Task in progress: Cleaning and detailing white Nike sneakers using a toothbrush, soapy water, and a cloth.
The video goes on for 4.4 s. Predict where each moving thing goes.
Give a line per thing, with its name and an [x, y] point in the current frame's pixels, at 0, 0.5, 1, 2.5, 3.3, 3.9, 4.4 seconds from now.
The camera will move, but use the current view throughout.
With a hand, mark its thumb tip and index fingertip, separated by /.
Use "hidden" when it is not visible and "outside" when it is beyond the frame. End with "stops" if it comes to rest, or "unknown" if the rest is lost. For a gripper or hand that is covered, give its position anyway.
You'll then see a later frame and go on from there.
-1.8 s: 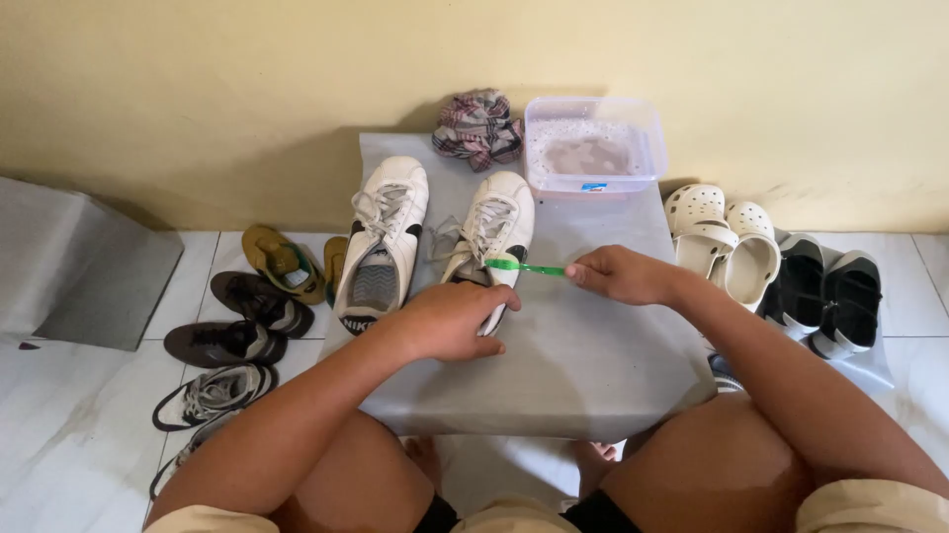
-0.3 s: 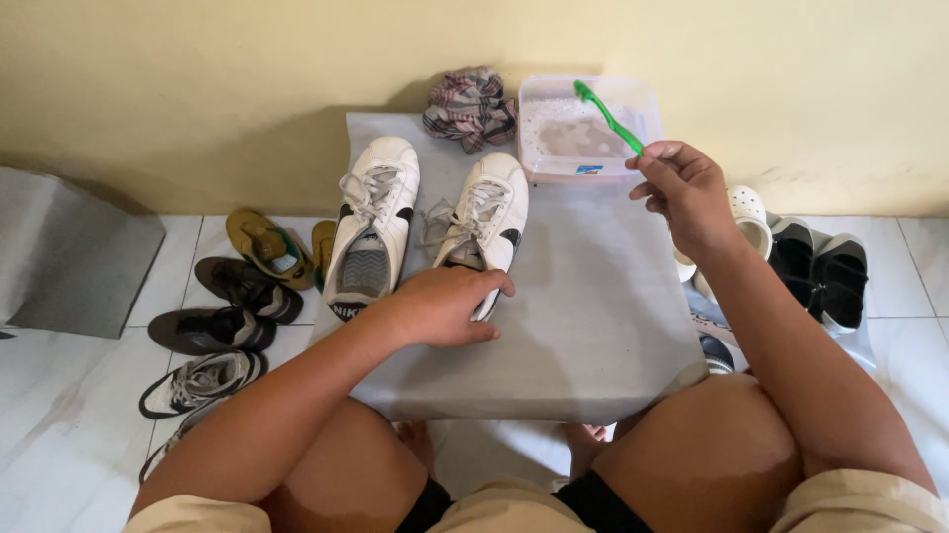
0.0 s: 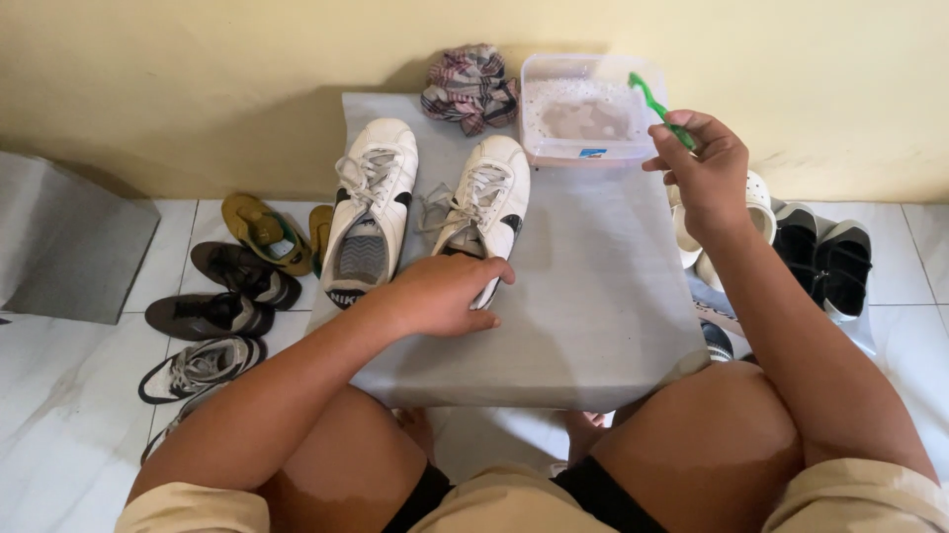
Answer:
green toothbrush: [663, 113] [636, 137] [618, 116] [546, 187] [547, 202] [555, 186] [555, 187]
white Nike sneaker: [483, 212] [480, 219] [471, 225] stops
left hand: [492, 320]/[503, 282] [487, 326]/[495, 293] [467, 307]/[475, 290] [462, 309]/[458, 290] stops
right hand: [658, 132]/[671, 125] [661, 135]/[649, 135] [670, 146]/[656, 138] [581, 192]/[585, 220] [583, 200]/[589, 228] [589, 192]/[592, 218] [588, 194]/[591, 218]

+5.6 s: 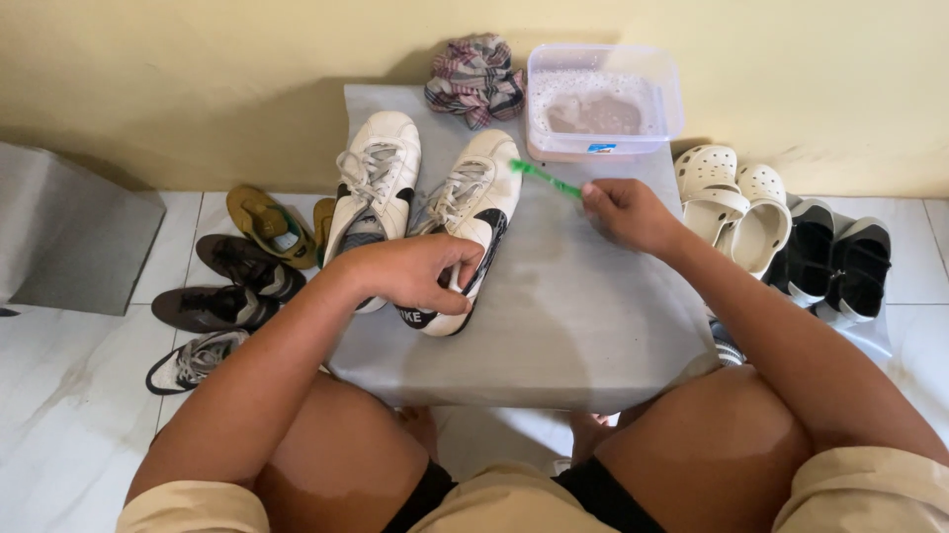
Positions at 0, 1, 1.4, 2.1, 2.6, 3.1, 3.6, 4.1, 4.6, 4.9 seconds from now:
green toothbrush: [552, 179] [556, 176] [599, 131] [647, 115] [649, 106] [654, 127] [638, 114] stops
white Nike sneaker: [469, 224] [469, 227] [474, 216] [483, 185] [483, 198] [482, 203] [476, 210] [468, 212] stops
plaid cloth: [474, 80] [474, 80] [474, 80] [474, 80] [474, 80] [474, 80] [474, 80] [461, 78] [454, 84] [455, 110]
left hand: [464, 306]/[460, 288] [466, 309]/[462, 290] [471, 297]/[467, 277] [483, 249]/[482, 239] [480, 263]/[467, 254] [480, 268]/[466, 257] [468, 274]/[457, 265] [459, 268]/[465, 271] stops
right hand: [585, 188]/[588, 219] [601, 209]/[582, 185] [653, 169]/[637, 165] [681, 104]/[660, 106] [709, 117]/[688, 115] [679, 140]/[672, 127] [634, 124]/[669, 82] [485, 92]/[463, 54] [466, 70]/[456, 37] [470, 112]/[470, 96]

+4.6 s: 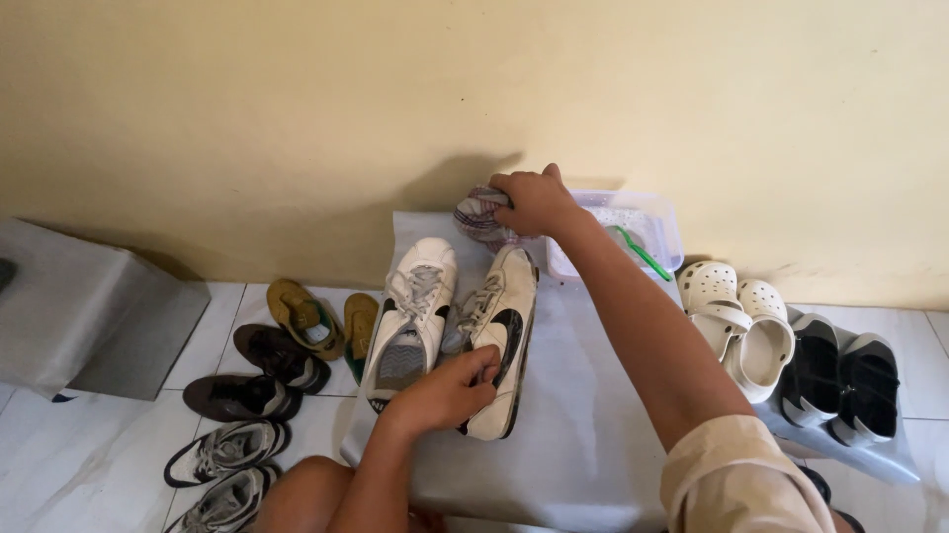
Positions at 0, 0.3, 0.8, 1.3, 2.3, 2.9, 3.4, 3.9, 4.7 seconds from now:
white Nike sneaker: [498, 338] [498, 339] [497, 348] [497, 380] [499, 358] [508, 329] [501, 338] [505, 336] [510, 360]
plaid cloth: [486, 216] [487, 239] [499, 245] [503, 293] [499, 278] [496, 338] [494, 419] [493, 418] [489, 257]
left hand: [490, 382]/[494, 382] [489, 387]/[493, 386] [491, 391]/[495, 384] [492, 391]/[497, 387] [494, 397]/[483, 393] [479, 377]/[471, 385] [473, 379]/[474, 368] [445, 358]/[483, 367] [467, 363]/[497, 371]
right hand: [499, 213]/[491, 186] [502, 247]/[502, 232] [517, 278]/[517, 258] [524, 368]/[518, 340] [501, 289]/[503, 255] [509, 403]/[503, 350] [506, 484]/[500, 440] [501, 457]/[507, 421] [500, 254]/[496, 235]

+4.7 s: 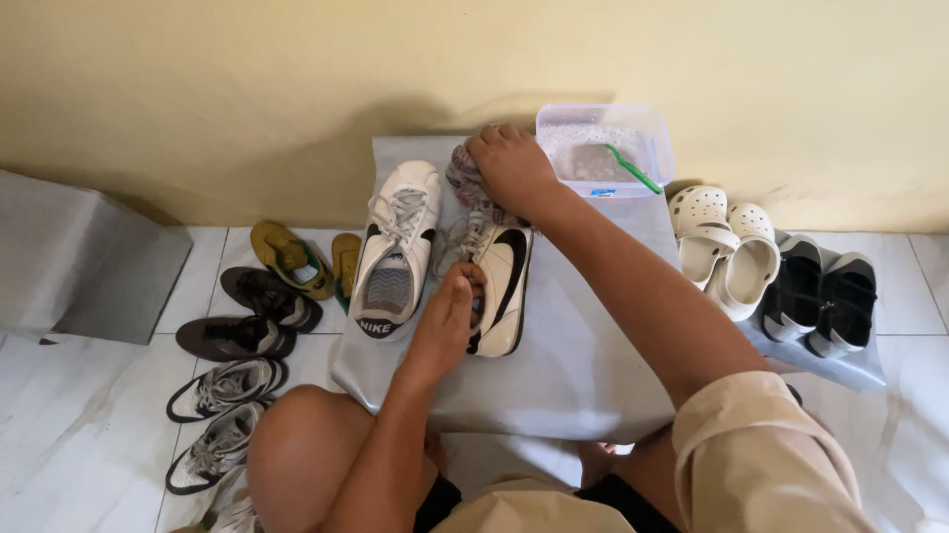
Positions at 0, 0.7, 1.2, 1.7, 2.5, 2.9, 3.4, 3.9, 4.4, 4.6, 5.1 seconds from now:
green toothbrush: [635, 169] [635, 169] [633, 166] [640, 173] [671, 164] [667, 175] [650, 175] [643, 188] [610, 186] stops
white Nike sneaker: [497, 271] [503, 263] [520, 267] [511, 264] [520, 270] [527, 269] [518, 256] [520, 257] [533, 271] [543, 274] [520, 272]
plaid cloth: [474, 178] [470, 153] stops
left hand: [452, 273]/[484, 286] [520, 326]/[508, 311] [555, 342]/[551, 343] [559, 343]/[552, 344] [496, 312]/[499, 298] [486, 283]/[498, 276] [505, 268]/[510, 258] [505, 276]/[513, 270] [550, 311]/[536, 281] [571, 307]/[543, 272] [572, 313]/[526, 285]
right hand: [486, 175]/[481, 154] [618, 169]/[624, 146] [647, 201]/[639, 181] [672, 177]/[664, 176] [714, 182]/[732, 196] [706, 196]/[707, 183] [700, 202]/[691, 180] [696, 212]/[672, 199] [666, 207]/[644, 191] [655, 213]/[633, 189] [665, 210]/[637, 192]

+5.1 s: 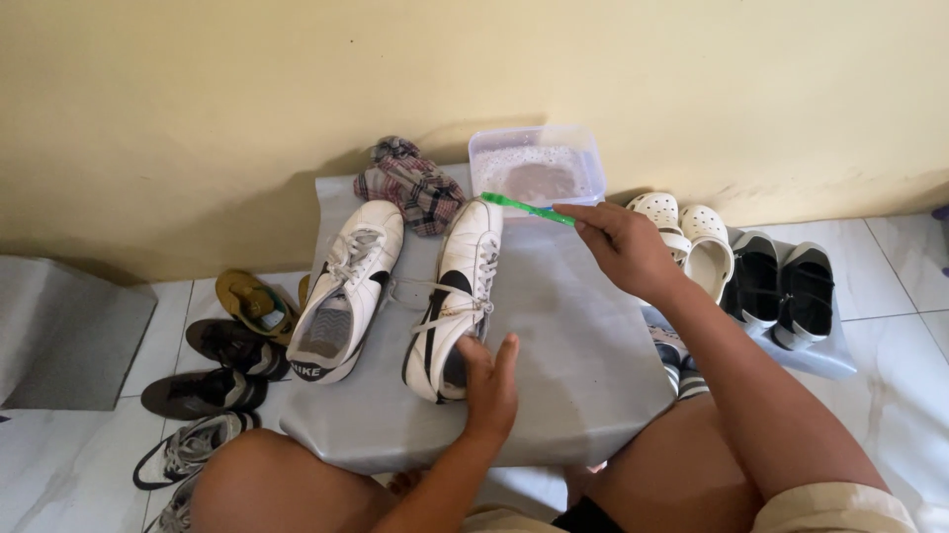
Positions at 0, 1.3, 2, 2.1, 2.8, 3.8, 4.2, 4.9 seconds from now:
green toothbrush: [534, 210] [512, 240] [514, 233] [508, 245] [499, 260] [427, 303] [424, 299] [423, 282]
white Nike sneaker: [455, 299] [455, 303] [456, 303] [456, 302] [456, 300] [447, 318] [442, 321] [464, 338]
left hand: [508, 335]/[466, 310] [520, 352]/[477, 324] [518, 346]/[463, 323] [520, 347]/[463, 321] [520, 346]/[466, 323] [528, 358]/[474, 320] [523, 364]/[470, 324] [546, 380]/[494, 342]
right hand: [585, 224]/[558, 209] [565, 246]/[543, 235] [563, 241]/[542, 231] [557, 252]/[535, 242] [549, 260]/[530, 253] [466, 319]/[475, 305] [475, 298]/[477, 284] [466, 296]/[463, 273]

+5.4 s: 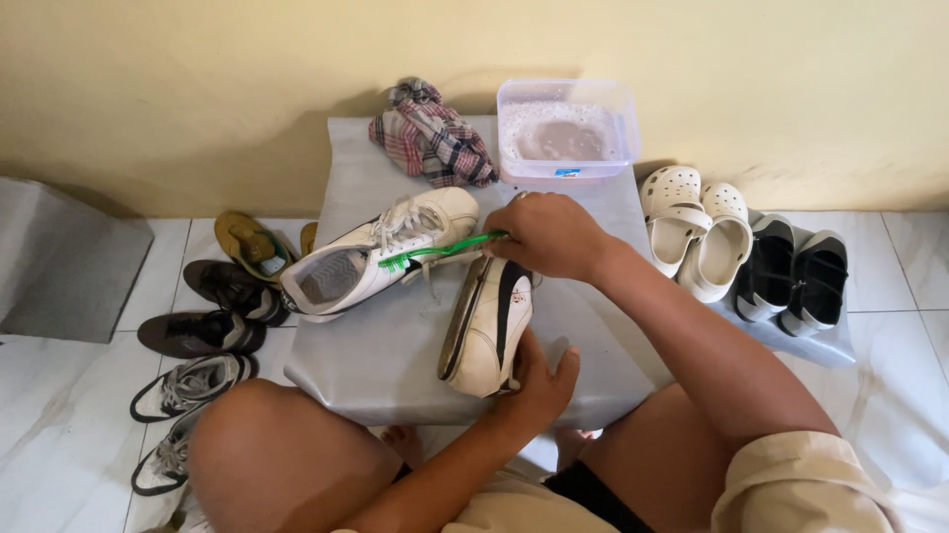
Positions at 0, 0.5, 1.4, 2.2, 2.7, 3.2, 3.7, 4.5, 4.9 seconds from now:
green toothbrush: [442, 249] [493, 156] [440, 250] [483, 168] [606, 124] [601, 140] [600, 139] [583, 139] [610, 141]
white Nike sneaker: [488, 303] [473, 303] [464, 307] [414, 294] [426, 232] [456, 185] [435, 134] [451, 195] [459, 225]
left hand: [574, 348]/[518, 303] [558, 357]/[495, 320] [551, 356]/[485, 315] [473, 321]/[422, 293] [420, 228]/[419, 225] [469, 200]/[446, 202] [458, 134]/[466, 180] [436, 167]/[447, 181] [446, 188]/[458, 200]
right hand: [496, 246]/[491, 236] [523, 187]/[532, 167] [503, 253]/[505, 243] [511, 218]/[502, 225] [643, 154]/[632, 139] [635, 153]/[629, 148] [636, 148]/[618, 140] [616, 147]/[611, 141] [662, 158]/[646, 157]

